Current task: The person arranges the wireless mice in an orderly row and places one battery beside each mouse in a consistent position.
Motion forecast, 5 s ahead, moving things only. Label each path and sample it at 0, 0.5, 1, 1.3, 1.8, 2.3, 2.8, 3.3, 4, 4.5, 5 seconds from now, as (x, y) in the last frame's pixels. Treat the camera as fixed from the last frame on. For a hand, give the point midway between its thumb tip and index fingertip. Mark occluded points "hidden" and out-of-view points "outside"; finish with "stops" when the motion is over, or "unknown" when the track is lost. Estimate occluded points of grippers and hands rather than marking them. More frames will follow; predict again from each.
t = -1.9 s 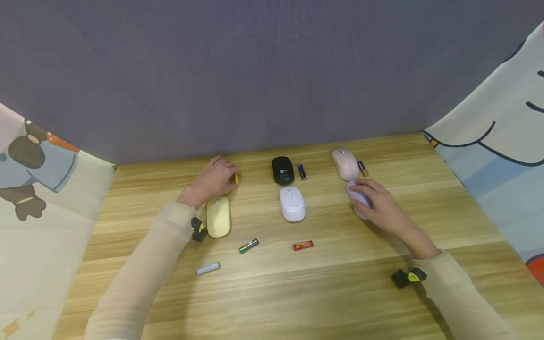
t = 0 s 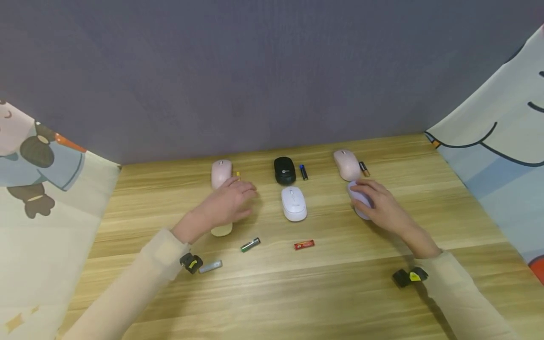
green and black battery: (250, 245) (250, 245) hidden hidden hidden hidden hidden (250, 252) (250, 248) (247, 236) (241, 218)
left hand: (256, 205) (263, 235) (255, 255) (254, 257) (254, 252) (253, 247) (252, 243) (255, 252) (258, 250) (253, 238) (246, 221)

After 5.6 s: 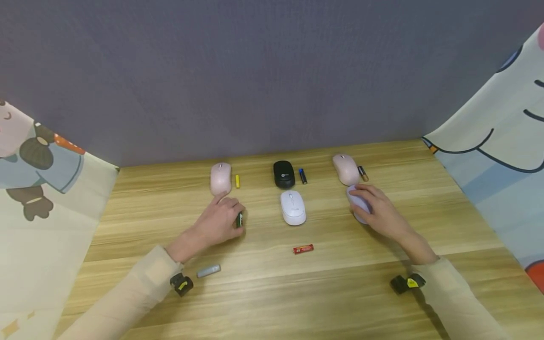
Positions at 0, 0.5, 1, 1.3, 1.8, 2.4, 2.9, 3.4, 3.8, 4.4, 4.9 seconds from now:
left hand: (244, 222) (244, 223) (245, 223) (245, 223) (245, 224) (247, 223) (244, 225) (234, 240) (216, 245) (220, 228) (223, 223)
right hand: (355, 201) (354, 201) (354, 202) (354, 202) (355, 202) (354, 202) (354, 202) (355, 202) (354, 204) (325, 223) (308, 247)

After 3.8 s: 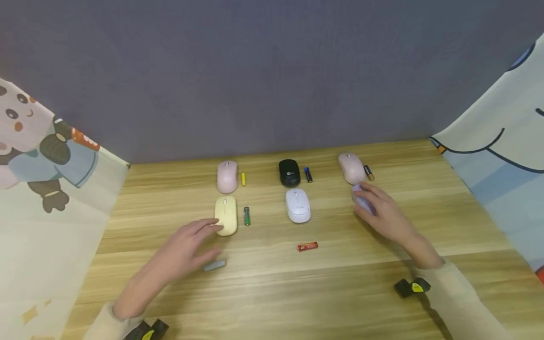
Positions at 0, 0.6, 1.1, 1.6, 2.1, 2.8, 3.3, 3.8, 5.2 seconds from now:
red battery: (308, 246) (308, 246) (308, 246) (307, 247) (307, 247) (315, 216) (323, 203) stops
left hand: (222, 240) (226, 223) (229, 219) stops
right hand: (358, 203) (329, 221) (312, 244) (306, 252) (305, 252) (313, 218) (322, 204) (322, 204) (318, 204)

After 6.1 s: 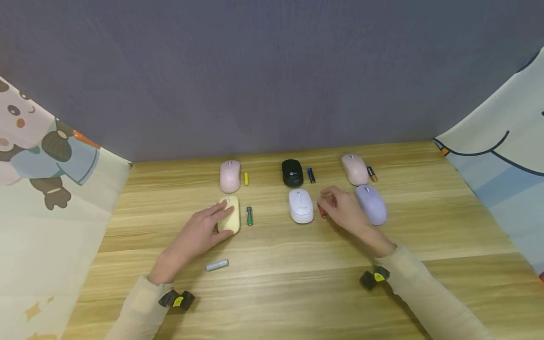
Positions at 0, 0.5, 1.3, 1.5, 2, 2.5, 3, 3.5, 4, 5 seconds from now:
light gray battery: (218, 264) (218, 264) (218, 264) (218, 264) (218, 264) (215, 266) (215, 268) (224, 274) (234, 269) (302, 217)
right hand: (323, 198) (301, 202) (240, 247) (228, 261) (216, 271) (214, 271) (216, 270) (225, 276) (237, 272) (303, 221)

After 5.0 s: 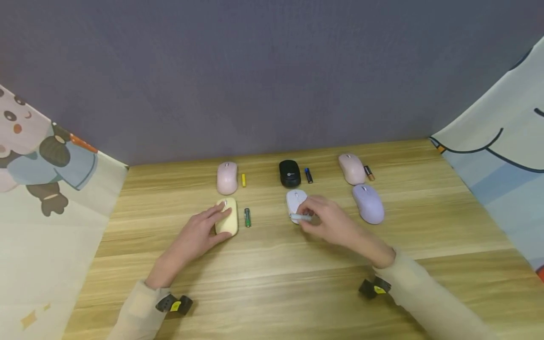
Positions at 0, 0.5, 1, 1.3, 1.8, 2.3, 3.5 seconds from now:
light gray battery: (301, 217) (341, 198) (364, 196) (379, 191) (387, 195) (385, 199) (384, 199)
right hand: (302, 222) (342, 201) (365, 197) (381, 192) (392, 197) stops

